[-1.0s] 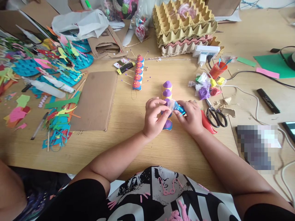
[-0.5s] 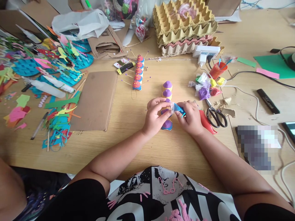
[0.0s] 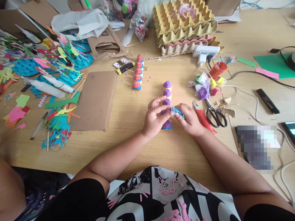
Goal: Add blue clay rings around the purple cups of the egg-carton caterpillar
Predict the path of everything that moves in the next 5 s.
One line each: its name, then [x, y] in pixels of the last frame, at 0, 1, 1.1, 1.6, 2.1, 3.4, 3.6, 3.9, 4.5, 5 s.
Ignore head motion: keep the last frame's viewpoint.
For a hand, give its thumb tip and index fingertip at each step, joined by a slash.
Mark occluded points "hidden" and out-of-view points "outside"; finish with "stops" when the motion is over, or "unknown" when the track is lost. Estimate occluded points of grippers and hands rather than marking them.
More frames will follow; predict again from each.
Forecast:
plastic packet of blue clay: [177, 112] [175, 115] [176, 115] [191, 99] [175, 108] [178, 110] [177, 111] [176, 110] [176, 110] [180, 109]
small piece of blue clay: hidden hidden hidden [162, 102] [165, 100] [170, 105] [164, 102] [163, 108] [171, 105] [164, 99]
left hand: [172, 112]/[172, 107] [172, 111]/[173, 108] [171, 111]/[173, 108] [160, 100]/[161, 102] [170, 112]/[166, 99] [171, 115]/[170, 102] [170, 112]/[166, 101] [168, 110]/[164, 106] [171, 115]/[172, 105] [171, 112]/[165, 97]
right hand: [173, 115]/[172, 114] [170, 116]/[172, 118] [170, 116]/[172, 118] [190, 98]/[186, 105] [171, 113]/[169, 103] [171, 115]/[170, 111] [170, 116]/[168, 109] [169, 112]/[169, 106] [168, 114]/[167, 109] [176, 109]/[174, 112]

